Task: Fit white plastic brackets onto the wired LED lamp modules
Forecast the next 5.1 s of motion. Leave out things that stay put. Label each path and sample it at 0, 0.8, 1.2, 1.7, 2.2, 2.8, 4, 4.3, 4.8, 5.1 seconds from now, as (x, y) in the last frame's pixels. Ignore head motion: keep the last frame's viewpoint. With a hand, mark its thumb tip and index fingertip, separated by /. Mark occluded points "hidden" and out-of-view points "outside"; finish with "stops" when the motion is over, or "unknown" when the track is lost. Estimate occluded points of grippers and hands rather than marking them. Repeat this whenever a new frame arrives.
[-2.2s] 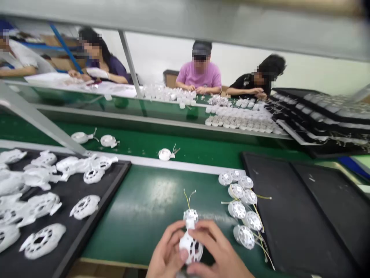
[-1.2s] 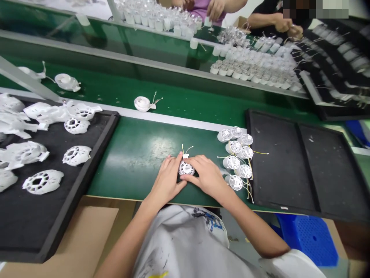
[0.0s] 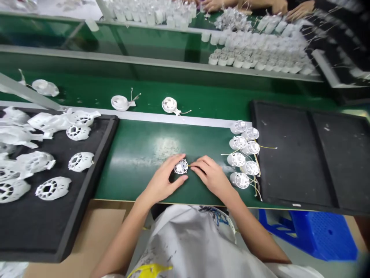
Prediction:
white plastic bracket: (53, 188) (53, 188) (53, 188) (67, 187) (186, 170) (187, 169) (146, 110) stops
wired LED lamp module: (181, 166) (185, 170) (184, 172) (183, 173) (186, 171) (187, 170) (146, 110) stops
wired LED lamp module: (236, 159) (236, 159) (236, 159) (236, 159) (236, 159) (236, 159) (195, 165) (188, 167) stops
left hand: (184, 174)/(186, 156) (184, 178)/(185, 167) (188, 180)/(187, 163) (93, 191)/(67, 177) (186, 181)/(176, 153) (186, 178)/(178, 152) (195, 169)/(199, 149) (191, 173)/(193, 165) stops
right hand: (193, 168)/(190, 165) (191, 174)/(190, 165) (186, 173)/(183, 171) (189, 186)/(185, 173) (183, 183)/(184, 162) (182, 178)/(183, 163) (200, 170)/(199, 156) (206, 165)/(204, 163) (197, 170)/(195, 169) (203, 170)/(200, 172)

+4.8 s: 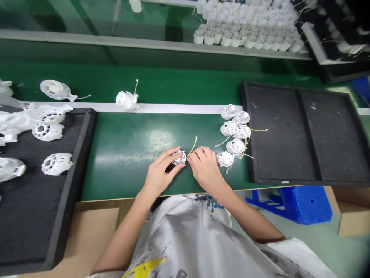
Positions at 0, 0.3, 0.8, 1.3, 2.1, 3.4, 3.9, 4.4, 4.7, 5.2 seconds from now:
white plastic bracket: (126, 100) (126, 100) (126, 100) (126, 100) (126, 100) (126, 100) (126, 100) (126, 100) (126, 100) (120, 86)
wired LED lamp module: (126, 100) (126, 100) (126, 100) (126, 100) (126, 100) (126, 100) (126, 100) (126, 100) (126, 100) (120, 86)
white plastic bracket: (57, 163) (57, 163) (57, 163) (57, 163) (172, 164) (164, 162) (162, 161) (192, 80) (89, 75) (89, 75)
wired LED lamp module: (179, 158) (180, 157) (171, 168) (167, 167) (168, 168) (161, 163) (160, 164) (192, 80) (88, 73) (88, 73)
wired LED lamp module: (224, 159) (224, 159) (224, 159) (224, 159) (224, 159) (224, 159) (224, 159) (224, 161) (198, 162) (189, 151)
left hand: (183, 164)/(184, 156) (183, 164)/(185, 154) (175, 173)/(174, 159) (127, 160)/(118, 144) (173, 175)/(165, 150) (168, 170)/(155, 143) (163, 158)/(167, 149) (196, 89)/(197, 78) (136, 105)/(124, 83) (129, 92)/(108, 70)
right hand: (189, 160)/(188, 160) (196, 159)/(192, 162) (173, 173)/(173, 165) (172, 165)/(169, 165) (172, 173)/(171, 150) (164, 170)/(163, 155) (163, 170)/(162, 151) (220, 164)/(224, 152) (197, 166)/(195, 152) (188, 159)/(187, 144)

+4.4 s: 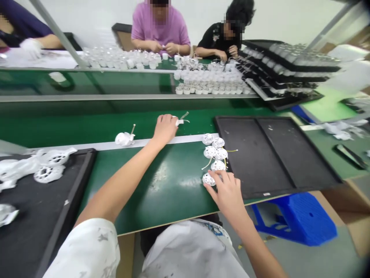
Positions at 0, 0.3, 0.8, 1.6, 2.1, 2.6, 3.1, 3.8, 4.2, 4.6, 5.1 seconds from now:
white plastic bracket: (123, 139) (123, 139) (122, 128) (6, 133) stops
wired LED lamp module: (123, 139) (123, 139) (122, 128) (5, 132) stops
white plastic bracket: (175, 122) (75, 126) stops
wired LED lamp module: (175, 122) (75, 125) stops
wired LED lamp module: (209, 180) (187, 183) (178, 175) (176, 180) (176, 180) (172, 183) (173, 184) (165, 187) (169, 183) (169, 183) (171, 185)
wired LED lamp module: (210, 152) (210, 152) (210, 152) (196, 162) (189, 164) (184, 168) (192, 161) (190, 159) stops
white plastic bracket: hidden hidden hidden hidden hidden hidden hidden (1, 218) (161, 206) (196, 186) (171, 185)
white plastic bracket: hidden hidden hidden hidden hidden hidden hidden hidden (147, 208) (134, 180) (124, 186)
left hand: (180, 126)/(180, 118) (133, 142)/(125, 126) (128, 131)/(112, 118) (177, 187)/(176, 175) (175, 183)/(177, 178) (176, 191)/(173, 175) (62, 230)/(57, 224) (30, 223)/(36, 212) (136, 197)/(139, 186) (144, 176)/(139, 164) (172, 193)/(165, 171)
right hand: (206, 184)/(209, 172) (187, 188)/(184, 175) (178, 182)/(176, 169) (194, 165)/(191, 162) (191, 167)/(190, 164) (188, 166)/(187, 165) (187, 166)/(193, 160) (162, 192)/(154, 182) (164, 219)/(159, 197) (195, 193)/(193, 173) (170, 195)/(167, 180)

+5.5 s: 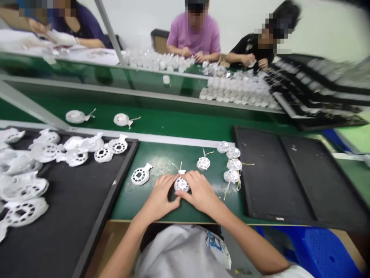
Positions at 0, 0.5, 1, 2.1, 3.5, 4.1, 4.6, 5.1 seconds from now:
wired LED lamp module: (182, 185) (185, 123) (105, 126) stops
wired LED lamp module: (203, 163) (201, 164) (194, 163) (189, 179) (185, 133) stops
white plastic bracket: (182, 184) (185, 123) (105, 126) stops
white plastic bracket: (141, 175) (141, 175) (151, 180) (189, 178) (185, 133) stops
wired LED lamp module: (232, 175) (232, 175) (232, 175) (232, 175) (196, 186) (186, 182) (188, 180) (189, 179)
white plastic bracket: (104, 153) (104, 153) (104, 153) (104, 153) (104, 153) (104, 153) (140, 176) (205, 181)
left hand: (179, 196)/(181, 177) (187, 128)/(187, 124) (154, 196)/(153, 177) (188, 186)/(187, 161) (193, 191)/(195, 179) (133, 167)/(130, 156) (148, 182)/(143, 167) (187, 181)/(190, 180)
right hand: (176, 194)/(180, 182) (200, 169)/(200, 155) (175, 197)/(166, 182) (188, 184)/(187, 171) (194, 190)/(198, 184) (187, 183)/(186, 182) (194, 199)/(194, 182) (203, 191)/(205, 171)

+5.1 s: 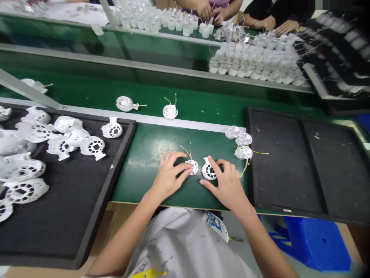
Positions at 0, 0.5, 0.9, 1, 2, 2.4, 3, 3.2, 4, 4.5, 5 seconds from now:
wired LED lamp module: (191, 167) (191, 167) (191, 166) (189, 169) (102, 102) stops
white plastic bracket: (209, 169) (191, 166) (192, 165) (189, 168) (102, 102) stops
wired LED lamp module: (233, 132) (233, 132) (233, 132) (233, 132) (196, 163) (197, 170) (193, 170) (194, 171) (195, 169) (200, 168) (176, 102)
white plastic bracket: (92, 146) (92, 146) (92, 146) (92, 146) (92, 146) (92, 146) (77, 141) (111, 151) (195, 168) (201, 168) (176, 102)
wired LED lamp module: (243, 152) (243, 152) (243, 152) (243, 152) (243, 152) (243, 152) (243, 152) (243, 152) (243, 152) (243, 152) (236, 154)
left hand: (189, 169)/(192, 167) (187, 174)/(188, 150) (189, 175)/(189, 150) (189, 174)/(189, 150) (194, 164)/(199, 140) (195, 177)/(199, 165) (120, 150)/(118, 140) (120, 154)/(114, 140) (193, 177)/(190, 152) (198, 165)/(199, 159) (178, 107)/(174, 91)
right hand: (206, 179)/(210, 158) (184, 174)/(187, 159) (184, 174)/(188, 161) (184, 173)/(190, 160) (202, 168)/(192, 159) (197, 176)/(198, 167) (194, 169)/(193, 168) (195, 183)/(196, 167) (190, 176)/(192, 161) (193, 179)/(198, 160) (229, 157)/(231, 149)

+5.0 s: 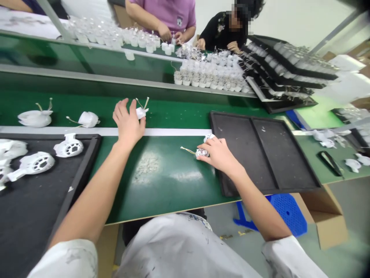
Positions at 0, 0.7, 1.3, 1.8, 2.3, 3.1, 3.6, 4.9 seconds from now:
wired LED lamp module: (140, 113) (123, 120) stops
white plastic bracket: (140, 113) (123, 121) stops
wired LED lamp module: (202, 153) (164, 174) (152, 175) (144, 170) (144, 170) (156, 168) (136, 113) (114, 120)
white plastic bracket: (69, 147) (69, 147) (65, 148) (163, 194) (159, 167) (160, 167) (137, 113) (115, 121)
wired LED lamp module: (209, 138) (209, 138) (209, 138) (209, 138) (209, 138) (209, 138) (193, 144) (170, 171)
left hand: (144, 117)/(137, 103) (168, 181)/(168, 168) (74, 155)/(80, 146) (154, 201)/(159, 204) (155, 183)/(155, 173) (155, 169)/(157, 161) (140, 115)/(136, 105) (173, 180)/(170, 164)
right hand: (198, 157)/(199, 149) (166, 180)/(173, 173) (158, 170)/(158, 170) (164, 204)/(164, 183) (154, 181)/(157, 163) (153, 179)/(157, 165) (190, 143)/(192, 140) (169, 172)/(168, 171)

